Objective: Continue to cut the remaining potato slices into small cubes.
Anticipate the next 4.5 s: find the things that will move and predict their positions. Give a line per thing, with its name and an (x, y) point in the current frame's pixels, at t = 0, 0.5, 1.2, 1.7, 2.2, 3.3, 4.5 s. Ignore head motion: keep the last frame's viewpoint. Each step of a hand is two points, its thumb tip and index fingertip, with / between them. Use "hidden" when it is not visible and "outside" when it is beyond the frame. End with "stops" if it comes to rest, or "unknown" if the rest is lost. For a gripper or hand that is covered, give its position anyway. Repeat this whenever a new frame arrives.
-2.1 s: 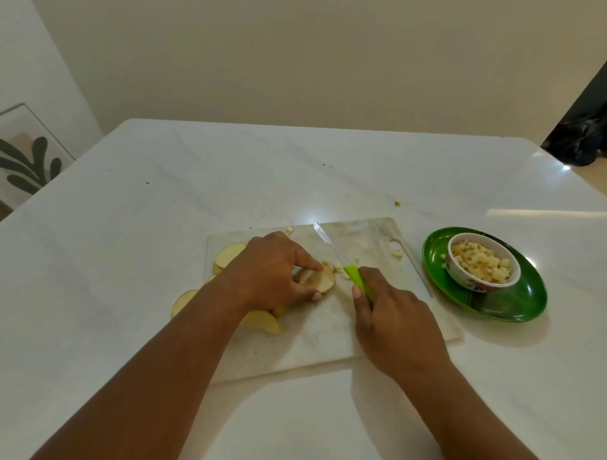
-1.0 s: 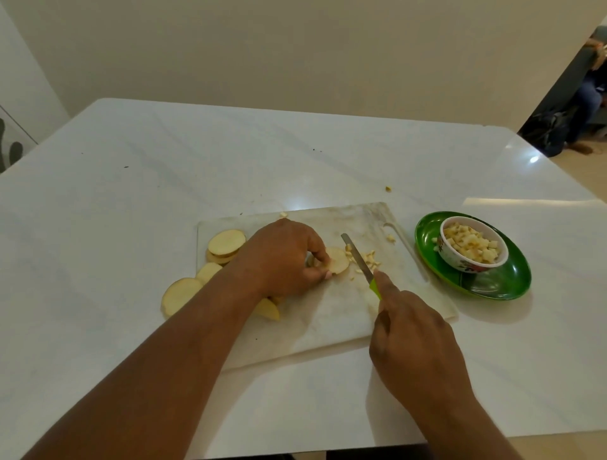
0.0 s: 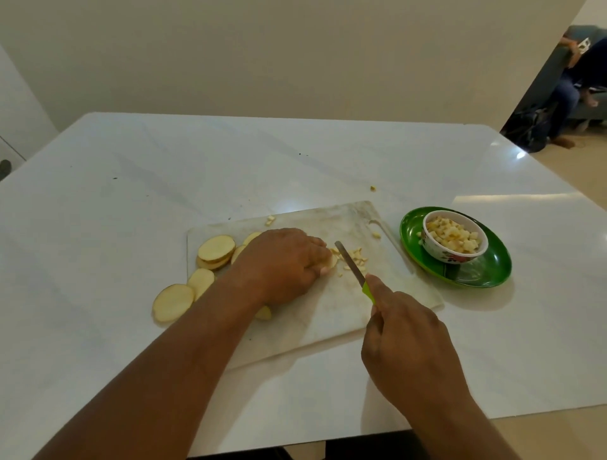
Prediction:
green-handled knife: (361, 280) (359, 291) (342, 289) (344, 280) (322, 268) (317, 276) (320, 303)
small stack of potato slices: (331, 258) (317, 259) (311, 260) stops
left hand: (328, 260)/(337, 247) (319, 261)/(324, 247) (309, 268)/(310, 228) (311, 264)/(308, 255) (300, 266)/(297, 276) (302, 266)/(305, 270) (303, 260)/(302, 259)
right hand: (371, 307)/(363, 263) (372, 329)/(361, 284) (352, 343)/(350, 296) (357, 329)/(352, 278) (333, 292)/(320, 254) (330, 304)/(321, 262) (335, 334)/(326, 271)

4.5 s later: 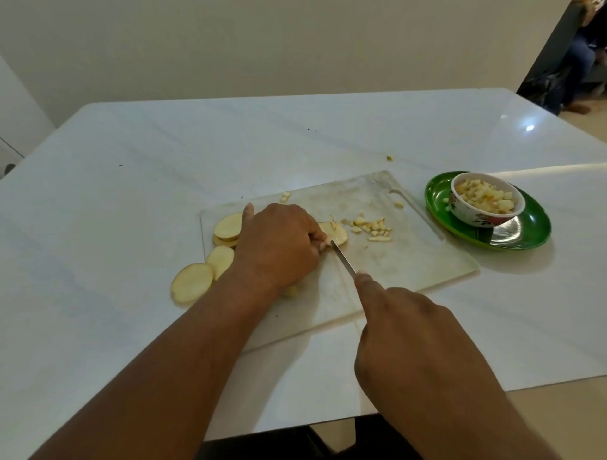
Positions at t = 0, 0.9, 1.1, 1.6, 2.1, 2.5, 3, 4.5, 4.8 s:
green-handled knife: (351, 270) (333, 250) (348, 268) (326, 239) (370, 216) (337, 193) (321, 199) (327, 192) (326, 189)
small stack of potato slices: (333, 233) (332, 233) (331, 232) (332, 232) (331, 231) (328, 230) (324, 232) (319, 223) (320, 223)
left hand: (325, 232)/(323, 232) (311, 227)/(313, 237) (315, 230)/(316, 236) (309, 226)/(316, 236) (318, 233)/(315, 238) (315, 236)/(318, 228) (319, 235)/(320, 225) (298, 223)/(309, 199) (306, 217)/(312, 200)
right hand: (370, 302)/(355, 236) (352, 279)/(332, 227) (370, 300)/(353, 235) (341, 265)/(326, 220) (397, 248)/(382, 205) (347, 216)/(350, 219) (334, 221)/(341, 222) (346, 217)/(341, 218) (339, 214)/(332, 211)

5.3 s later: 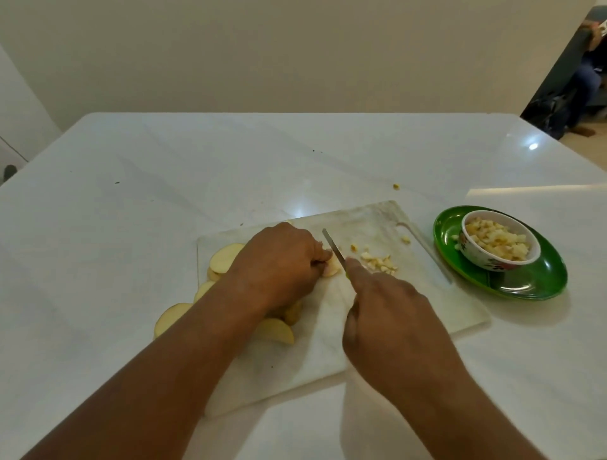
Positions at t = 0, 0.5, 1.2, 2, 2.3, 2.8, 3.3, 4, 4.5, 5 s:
green-handled knife: (342, 261) (339, 266) (359, 326) (329, 268) (330, 270) (348, 310) (328, 273) (325, 272) (343, 318) (338, 292)
small stack of potato slices: (331, 266) (329, 267) (329, 265) (327, 264) (331, 263) (331, 266) (322, 263) (331, 264) (331, 266) (356, 260)
left hand: (327, 254)/(335, 252) (326, 264)/(325, 254) (324, 263)/(326, 251) (319, 263)/(325, 261) (319, 268)/(323, 267) (320, 267)/(320, 267) (323, 264)/(308, 245) (314, 259)/(320, 256) (316, 257)/(318, 254) (312, 250)/(319, 235)
right hand: (356, 296)/(343, 235) (355, 303)/(350, 239) (377, 373)/(377, 290) (342, 306)/(338, 243) (343, 308)/(341, 245) (365, 355)/(365, 279) (344, 305)/(338, 242) (340, 316)/(332, 251) (362, 373)/(361, 292) (351, 322)/(347, 258)

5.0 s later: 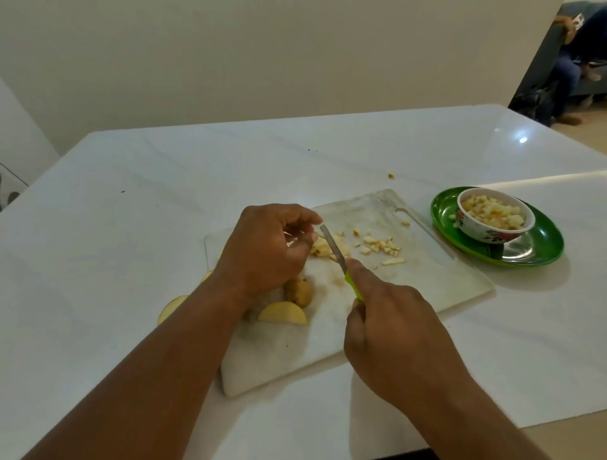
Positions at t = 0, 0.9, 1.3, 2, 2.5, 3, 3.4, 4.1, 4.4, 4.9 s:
green-handled knife: (343, 266) (360, 257) (317, 266) (359, 267) (354, 253) (328, 250) (328, 253) (345, 235) (331, 231) (329, 235)
stack of large potato slices: (233, 252) (233, 252) (233, 252) (233, 252) (233, 252) (238, 254) (238, 243) (331, 251) (325, 252) (323, 253)
left hand: (315, 233)/(321, 218) (327, 245)/(334, 238) (285, 223)/(304, 216) (296, 258)/(278, 241) (240, 216)/(252, 219) (253, 258)/(242, 240) (249, 248)/(242, 226) (329, 272)/(321, 239) (317, 265)/(319, 241) (333, 257)/(326, 246)
right hand: (358, 292)/(350, 233) (372, 275)/(368, 222) (332, 306)/(325, 240) (378, 299)/(369, 238) (368, 281)/(356, 229) (342, 277)/(327, 227) (342, 281)/(326, 233) (347, 258)/(350, 237) (333, 251)/(340, 247) (329, 253)/(336, 241)

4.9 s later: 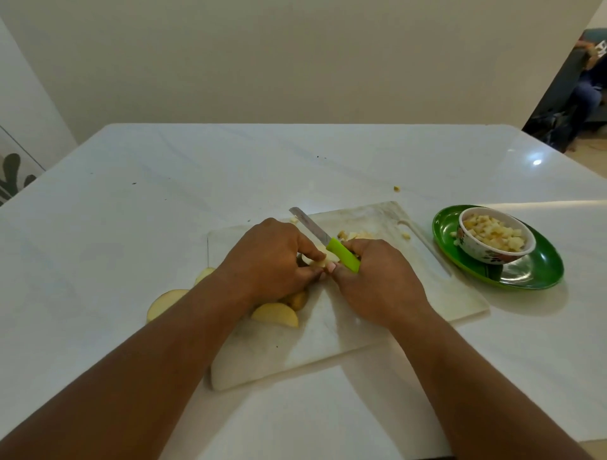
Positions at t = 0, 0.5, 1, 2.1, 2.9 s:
green-handled knife: (328, 242) (314, 233) (304, 239) (299, 235) (337, 232)
stack of large potato slices: (321, 259) (303, 248) (281, 243) (272, 242) (308, 255)
left hand: (331, 264)/(325, 252) (302, 257)/(306, 241) (288, 258)/(271, 232) (280, 262)/(261, 226) (318, 251)/(306, 237)
right hand: (327, 259)/(335, 248) (310, 256)/(324, 263) (318, 269)/(319, 270) (304, 268)/(287, 251) (335, 251)/(328, 243)

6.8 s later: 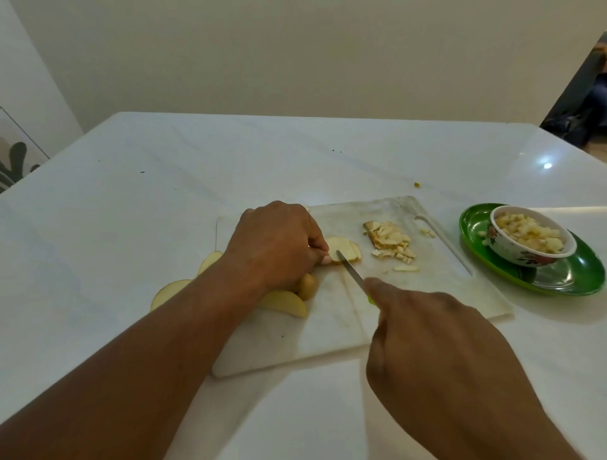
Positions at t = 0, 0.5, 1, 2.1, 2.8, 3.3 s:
green-handled knife: (361, 283) (340, 255) (360, 268) (345, 284) (367, 222) (342, 215)
left hand: (332, 250)/(324, 246) (326, 245)/(328, 245) (328, 249)/(322, 211) (323, 247)/(336, 178) (330, 257)/(340, 223) (342, 258)/(337, 242)
right hand: (379, 292)/(362, 261) (352, 290)/(351, 262) (372, 284)/(355, 242) (366, 328)/(354, 249) (381, 248)/(385, 253) (358, 238)/(353, 237)

